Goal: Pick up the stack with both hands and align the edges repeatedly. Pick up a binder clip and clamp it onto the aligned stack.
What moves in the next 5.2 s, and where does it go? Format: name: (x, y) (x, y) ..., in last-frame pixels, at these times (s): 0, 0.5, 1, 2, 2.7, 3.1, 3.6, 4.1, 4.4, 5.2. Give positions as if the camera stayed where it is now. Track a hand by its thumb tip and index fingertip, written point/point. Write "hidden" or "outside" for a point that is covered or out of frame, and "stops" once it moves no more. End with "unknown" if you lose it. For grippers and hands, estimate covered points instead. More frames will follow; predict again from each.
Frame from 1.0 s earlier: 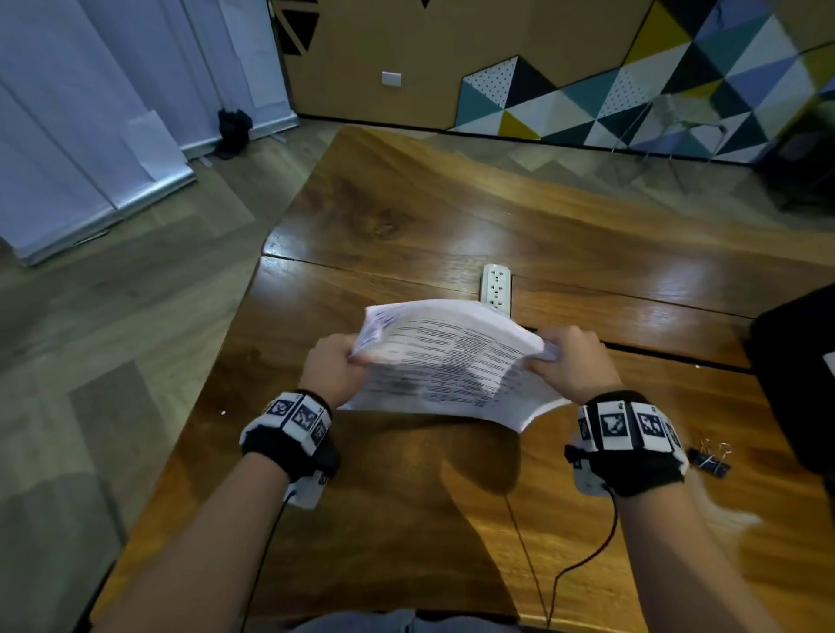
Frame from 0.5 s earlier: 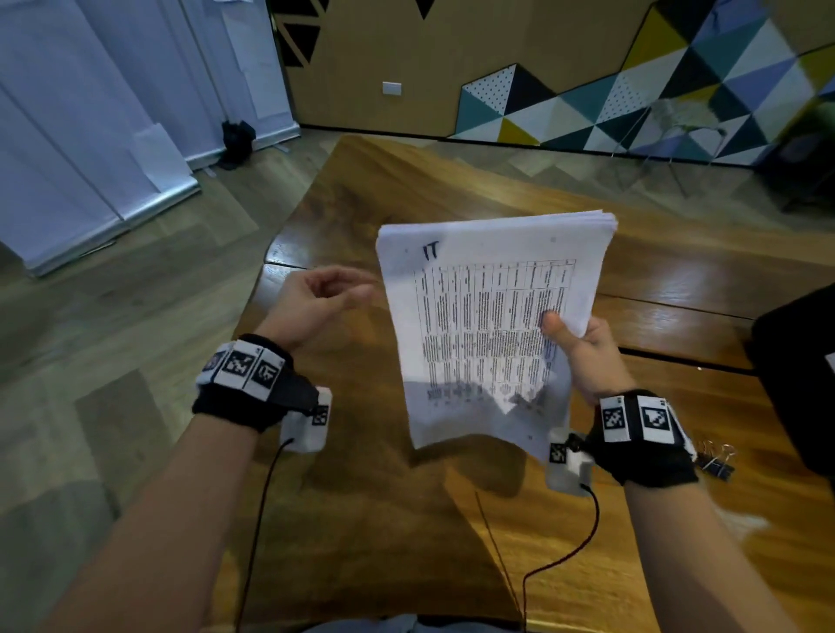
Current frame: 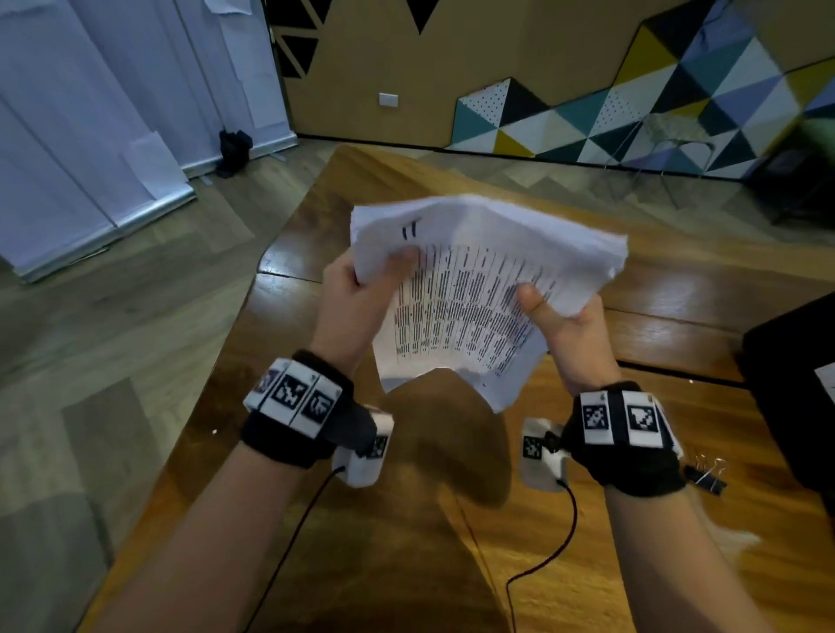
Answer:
stack of printed white papers: (470, 300) (471, 334) (481, 331) (461, 504) (452, 504) (460, 504) (457, 504) (458, 507) (457, 507) (451, 511)
black binder clip: (706, 479) (706, 479) (706, 479) (706, 479) (669, 446) (560, 452) (481, 419) (468, 408) (470, 397) (458, 397)
left hand: (411, 255)/(415, 259) (437, 292)/(434, 279) (436, 303)/(442, 283) (421, 389)/(421, 407) (406, 418)/(413, 414) (415, 406)/(426, 411) (425, 400)/(424, 414) (434, 402)/(439, 415) (437, 399)/(442, 400) (439, 414)/(439, 413)
right hand: (518, 292)/(519, 270) (524, 298)/(512, 287) (532, 296)/(534, 286) (636, 444)/(639, 433) (683, 475)/(683, 443) (563, 433)/(572, 438) (485, 410)/(490, 416) (464, 398)/(469, 375) (470, 396)/(475, 368) (473, 386)/(460, 371)

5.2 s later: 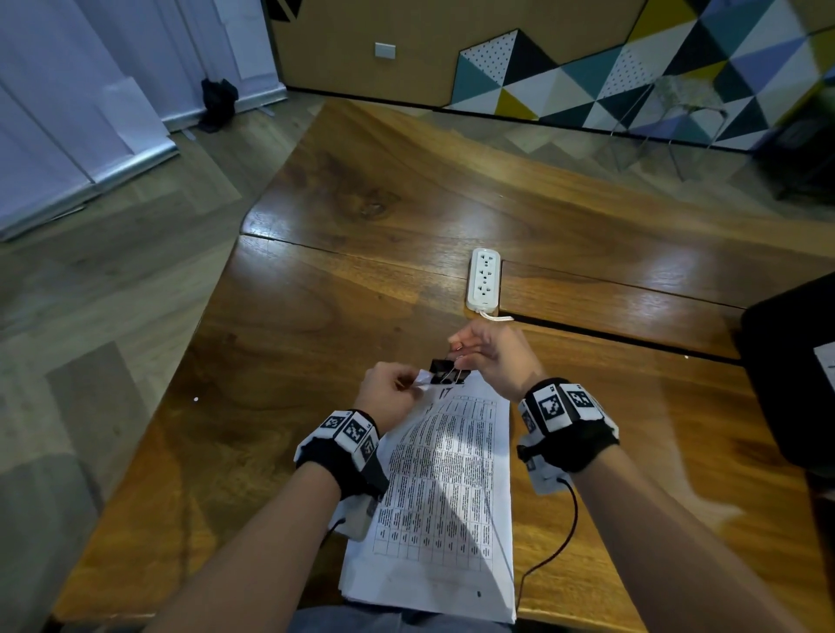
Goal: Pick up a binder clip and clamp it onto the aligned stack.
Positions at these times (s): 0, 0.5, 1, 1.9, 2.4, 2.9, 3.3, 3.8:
stack of printed white papers: (437, 486) (436, 485) (437, 486) (430, 486) (409, 481) (419, 396) (391, 312) (403, 322)
black binder clip: (447, 372) (453, 366) (441, 379) (414, 375) (441, 361) (476, 297) (351, 191) (382, 243)
left hand: (428, 388)/(428, 387) (414, 383)/(417, 385) (417, 387)/(416, 374) (405, 371)/(399, 378) (448, 368)/(431, 364) (373, 393)/(372, 390) (354, 324)/(344, 325) (337, 376)/(336, 385)
right hand: (464, 360)/(451, 345) (469, 352)/(459, 343) (449, 366)/(442, 346) (427, 445)/(409, 429) (413, 391)/(429, 308) (437, 320)/(458, 304) (422, 408)/(429, 407) (448, 412)/(445, 404)

